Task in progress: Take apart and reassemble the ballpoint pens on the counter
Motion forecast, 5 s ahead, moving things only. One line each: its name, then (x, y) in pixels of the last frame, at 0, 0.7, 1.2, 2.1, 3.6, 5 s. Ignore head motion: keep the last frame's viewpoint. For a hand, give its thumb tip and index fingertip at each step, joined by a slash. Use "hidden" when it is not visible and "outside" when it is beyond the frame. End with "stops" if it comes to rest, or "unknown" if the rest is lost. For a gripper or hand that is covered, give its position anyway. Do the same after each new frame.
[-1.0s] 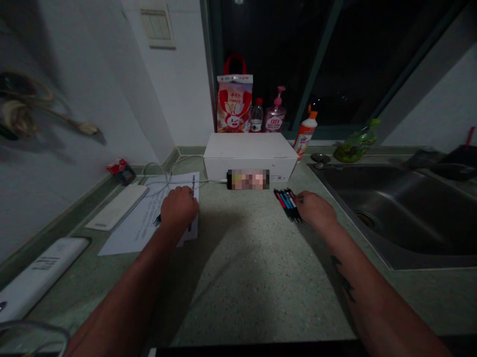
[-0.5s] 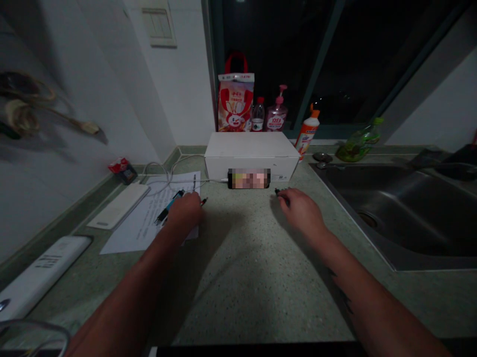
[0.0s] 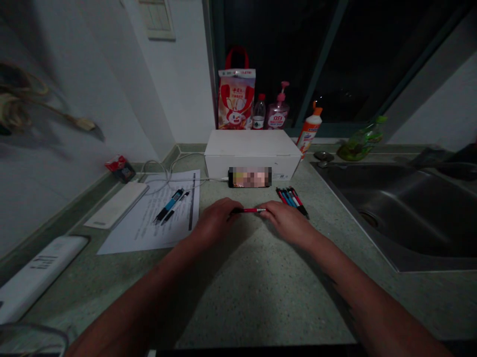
red ballpoint pen (barrel): (250, 210) (258, 211) (256, 213) (256, 212) (254, 219) (252, 223)
left hand: (237, 215)/(242, 213) (239, 210)/(238, 219) (244, 216)/(244, 213) (242, 217)/(246, 219) (244, 229)/(248, 227) (229, 215)/(233, 213)
right hand: (260, 213)/(256, 214) (259, 214)/(254, 213) (258, 215)/(253, 214) (259, 211)/(255, 210) (255, 222)/(250, 219) (267, 208)/(264, 211)

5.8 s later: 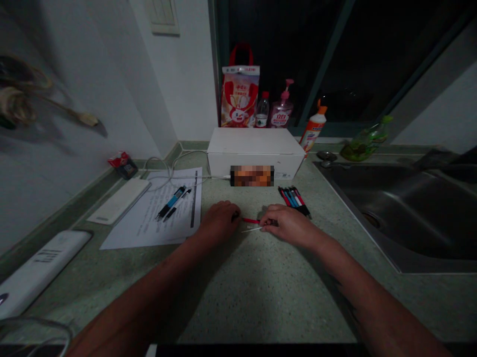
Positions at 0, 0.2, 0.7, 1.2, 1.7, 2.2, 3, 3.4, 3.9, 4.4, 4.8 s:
black pen grip section: (236, 215) (237, 210) (252, 210) (254, 211) (253, 211) (256, 211) (262, 208) (255, 232) (256, 236) (260, 215) (260, 214)
left hand: (237, 218)/(239, 217) (241, 215)/(242, 204) (245, 214)/(247, 214) (244, 212)/(247, 215) (245, 211)/(247, 215) (244, 212)/(247, 215) (242, 209)/(243, 212) (227, 215)/(231, 216) (236, 210)/(238, 213) (244, 213)/(246, 212) (246, 214)/(248, 215)
right hand: (263, 228)/(261, 228) (258, 222)/(255, 217) (261, 210)/(257, 214) (258, 213)/(256, 214) (257, 211)/(256, 217) (254, 214)/(252, 209) (260, 211)/(256, 209) (254, 238)/(248, 234) (256, 240)/(253, 239) (261, 219)/(259, 217) (258, 216)/(256, 216)

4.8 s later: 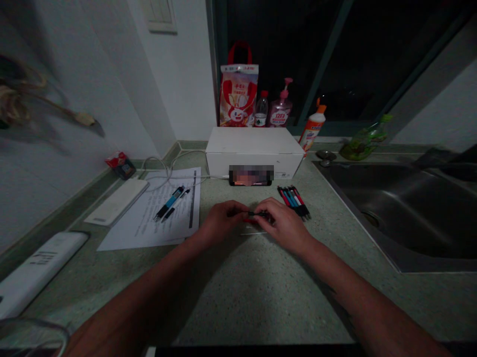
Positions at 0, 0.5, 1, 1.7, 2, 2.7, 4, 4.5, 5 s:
black pen grip section: (259, 214) (257, 211) (253, 211) (255, 210) (255, 210) (264, 245) (263, 253) stops
left hand: (245, 214)/(247, 215) (246, 213)/(247, 213) (245, 212)/(247, 211) (245, 212)/(247, 211) (245, 212)/(247, 211) (252, 243)/(256, 242) (237, 227)/(238, 233) (241, 227)/(242, 232) (242, 222)/(242, 229)
right hand: (257, 216)/(255, 216) (256, 215)/(254, 209) (257, 212)/(255, 213) (255, 216)/(254, 209) (255, 216)/(255, 210) (262, 228)/(260, 230) (263, 228)/(262, 231) (259, 229)/(258, 232) (260, 220)/(260, 221)

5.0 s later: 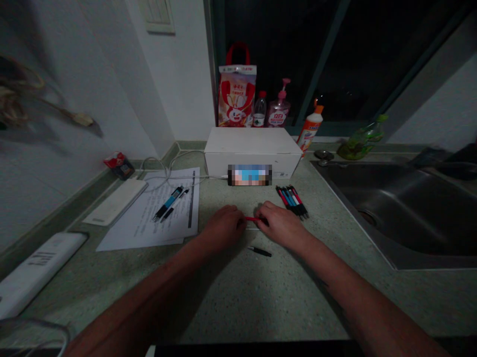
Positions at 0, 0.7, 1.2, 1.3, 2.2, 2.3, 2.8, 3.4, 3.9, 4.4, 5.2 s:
red ballpoint pen (barrel): (253, 219) (254, 221) (259, 211) (259, 209) (261, 208) (256, 211) (271, 198) (265, 197) (262, 199) (258, 208) (257, 211)
black pen grip section: (261, 252) (261, 252) (261, 252) (261, 252) (261, 252) (261, 252) (262, 251) (248, 206) (238, 197) (247, 207) (247, 210)
thin white ink refill: (253, 229) (251, 229) (256, 230) (258, 233) (248, 206) (248, 210) (265, 189) (255, 193) (252, 197) hidden hidden
left hand: (241, 222)/(241, 229) (239, 220)/(241, 224) (242, 230)/(242, 231) (241, 227)/(241, 232) (236, 205)/(239, 209) (240, 210)/(243, 212) (262, 257)/(256, 248) (240, 210)/(243, 208) (229, 199)/(232, 197) (238, 205)/(239, 208) (238, 210)/(242, 211)
right hand: (259, 220)/(259, 220) (256, 224)/(255, 223) (257, 213)/(259, 214) (259, 211)/(261, 212) (261, 210)/(259, 210) (257, 214)/(256, 214) (270, 201)/(266, 192) (270, 204)/(259, 196) (270, 205)/(257, 199) (258, 210)/(254, 211) (259, 211)/(251, 214)

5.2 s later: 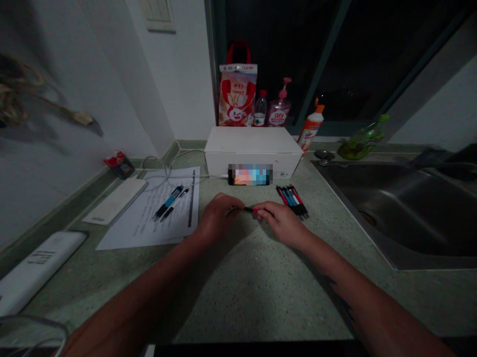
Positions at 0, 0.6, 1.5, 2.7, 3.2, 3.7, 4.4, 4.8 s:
red ballpoint pen (barrel): (257, 210) (257, 210) (254, 211) (256, 210) (263, 208) (263, 211) (262, 212) (303, 186)
black pen grip section: (247, 209) (248, 209) (245, 211) (247, 210) (254, 215) (258, 223) (258, 223) hidden
left hand: (238, 210)/(243, 210) (240, 212)/(243, 214) (243, 210)/(243, 209) (241, 211)/(242, 213) (248, 222)/(247, 222) (260, 237)/(256, 237) (259, 234)/(256, 235) (250, 220)/(252, 214)
right hand: (260, 211)/(251, 214) (259, 211)/(252, 212) (256, 213)/(250, 214) (258, 212)/(250, 214) (270, 193)/(272, 190) (260, 200)/(260, 188) (257, 204)/(259, 183) (299, 186)/(296, 180)

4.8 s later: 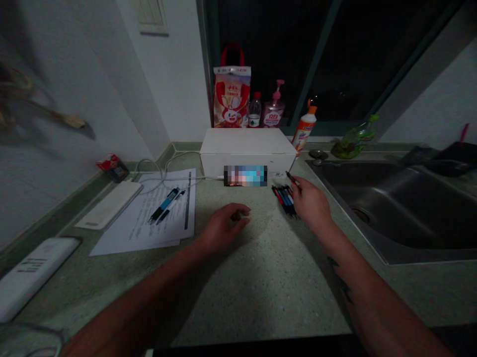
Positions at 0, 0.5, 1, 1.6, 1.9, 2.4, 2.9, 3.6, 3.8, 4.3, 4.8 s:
red ballpoint pen (barrel): (297, 185) (297, 192) (298, 195) (300, 198) stops
white ballpoint pen with black grip: (171, 206) (171, 206) (170, 197) (248, 213) (254, 211) stops
left hand: (246, 220)/(248, 215) (225, 200)/(227, 195) (165, 207)/(168, 207) (242, 212)/(244, 208) (240, 213)/(245, 208) (242, 214)/(246, 214) (245, 214)/(244, 219) (246, 217)/(247, 218) (244, 213)/(242, 221) (245, 218)/(248, 214) (247, 218)/(249, 218)
right hand: (293, 186)/(291, 179) (296, 193)/(296, 191) (280, 193)/(276, 185) (248, 211)/(246, 212) (255, 211)/(250, 212) (255, 213)/(248, 214) (253, 216)/(250, 218) (254, 217)/(250, 216) (251, 216)/(247, 215) (255, 216)/(250, 215) (255, 217)/(250, 216)

